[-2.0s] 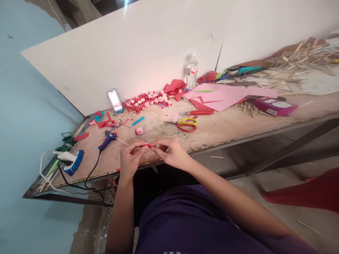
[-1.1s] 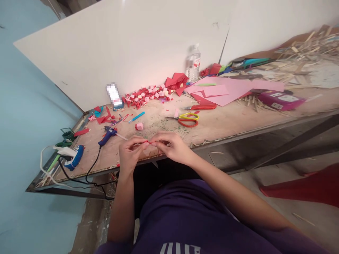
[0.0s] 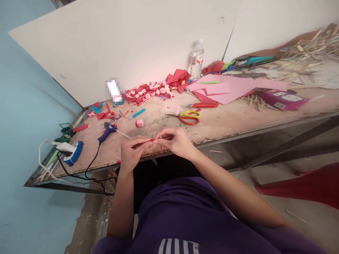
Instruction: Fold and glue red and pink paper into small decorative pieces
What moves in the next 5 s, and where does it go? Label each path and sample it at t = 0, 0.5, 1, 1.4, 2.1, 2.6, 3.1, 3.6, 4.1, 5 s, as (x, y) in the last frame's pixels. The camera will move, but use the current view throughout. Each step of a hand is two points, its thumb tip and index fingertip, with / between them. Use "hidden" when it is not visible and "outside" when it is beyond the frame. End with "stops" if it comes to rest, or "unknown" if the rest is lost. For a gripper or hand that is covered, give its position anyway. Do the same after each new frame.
left hand: (152, 142)/(152, 141) (151, 142)/(153, 141) (151, 140)/(152, 140) (153, 142)/(152, 140) (152, 142)/(152, 144) (149, 139)/(148, 140) (145, 137)/(146, 137) (151, 140)/(150, 140) (152, 139)/(151, 139) (116, 133)/(117, 133)
right hand: (152, 141)/(155, 141) (152, 141)/(155, 142) (152, 142)/(153, 143) (152, 141)/(154, 142) (152, 142)/(153, 143) (152, 138)/(154, 138) (154, 137)/(156, 136) (154, 134)/(155, 132) (154, 138)/(152, 136) (151, 136)/(154, 139)

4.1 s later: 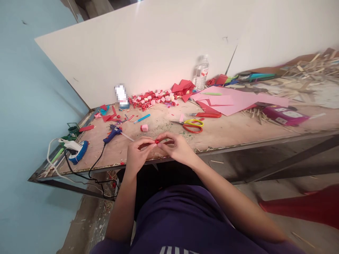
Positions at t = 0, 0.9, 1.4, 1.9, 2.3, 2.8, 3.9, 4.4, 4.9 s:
small folded red paper piece: (157, 142) (156, 142) (157, 141) (156, 141) (160, 135) stops
blue hot glue gun: (113, 133) (113, 133) (114, 131) (116, 130) (120, 129) (131, 137) stops
left hand: (157, 144)/(156, 144) (124, 135)/(124, 135) (116, 136)/(110, 135) unknown
right hand: (158, 143)/(156, 141) (156, 141)/(158, 144) (156, 141)/(158, 143) (157, 141)/(158, 144) (160, 136)/(162, 138) stops

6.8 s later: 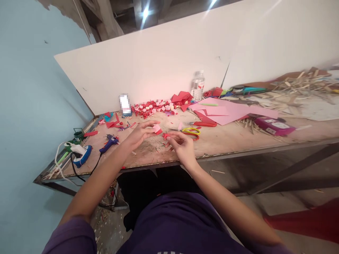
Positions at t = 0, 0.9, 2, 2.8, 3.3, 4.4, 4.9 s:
small pink and red paper box: (157, 129) (161, 134) (163, 136) (162, 137) (163, 137) (162, 134) (164, 136)
left hand: (157, 130)/(159, 123) (161, 140)/(161, 127) (164, 141)/(163, 132) (165, 140)/(163, 134) (166, 142)/(164, 135) (164, 139)/(164, 130) (167, 145)/(168, 133)

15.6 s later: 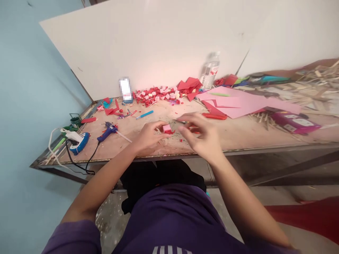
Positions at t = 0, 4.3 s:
right hand: (180, 129)/(177, 123) (173, 133)/(172, 127)

